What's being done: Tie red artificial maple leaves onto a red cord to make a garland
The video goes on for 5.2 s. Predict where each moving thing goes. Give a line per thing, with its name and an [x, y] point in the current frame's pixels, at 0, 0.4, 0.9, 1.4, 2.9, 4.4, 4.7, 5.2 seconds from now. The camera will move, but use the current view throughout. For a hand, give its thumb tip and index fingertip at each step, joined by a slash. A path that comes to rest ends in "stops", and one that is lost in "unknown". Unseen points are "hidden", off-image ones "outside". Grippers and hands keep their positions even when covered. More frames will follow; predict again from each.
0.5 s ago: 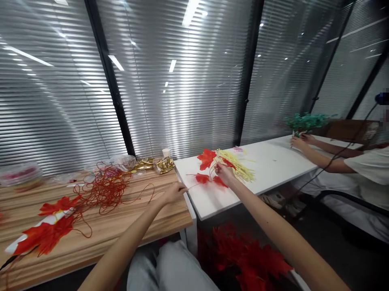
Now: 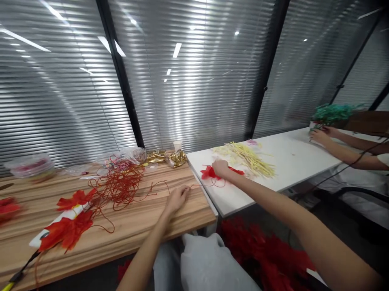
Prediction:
red maple leaf garland: [219, 172] [224, 180] stops
red maple leaf sprig: [72, 220] [72, 220] [72, 220] hidden [179, 173] [184, 174] stops
tangled red cord: [119, 183] [126, 183] [131, 179] [132, 178] [133, 174] [136, 174] stops
left hand: [190, 189]/[192, 191] [189, 187]/[190, 193] [162, 192]/[162, 184] unknown
right hand: [209, 159]/[210, 161] [194, 184]/[191, 186] [181, 177]/[181, 181] [182, 175]/[180, 178] [185, 174]/[183, 177] [186, 173]/[187, 175] [186, 172]/[187, 176] [186, 175]/[186, 178]

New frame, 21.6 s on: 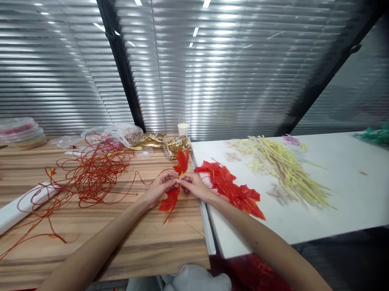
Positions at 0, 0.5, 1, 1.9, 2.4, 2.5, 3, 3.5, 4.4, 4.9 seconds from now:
red maple leaf sprig: [176, 184] [173, 185] [169, 188] [178, 190] [179, 191] [178, 192] [178, 193] [178, 192] [169, 186] [173, 185]

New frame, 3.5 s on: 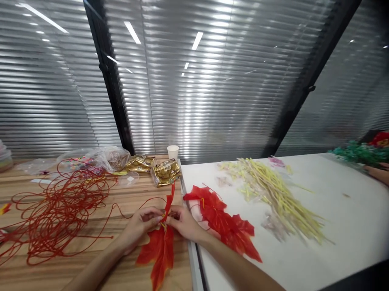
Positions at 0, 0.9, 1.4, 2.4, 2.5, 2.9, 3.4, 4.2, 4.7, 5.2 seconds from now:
red maple leaf sprig: [163, 233] [153, 225] [158, 222] [159, 228] [159, 228] [161, 229] [168, 225] [170, 226] stops
tangled red cord: [66, 212] [68, 207] [68, 207] [79, 206] [81, 205] [82, 205] [80, 207] stops
left hand: [164, 219]/[163, 216] [162, 220]/[163, 217] [165, 218]/[165, 219] [157, 227]/[157, 222] [161, 227]/[160, 223] [165, 217]/[162, 226] [163, 221]/[163, 232] stops
right hand: [162, 219]/[163, 221] [165, 216]/[164, 224] [169, 211]/[166, 218] [168, 220]/[171, 230] [168, 221]/[173, 232] [170, 219]/[178, 227] [172, 224]/[181, 229] stops

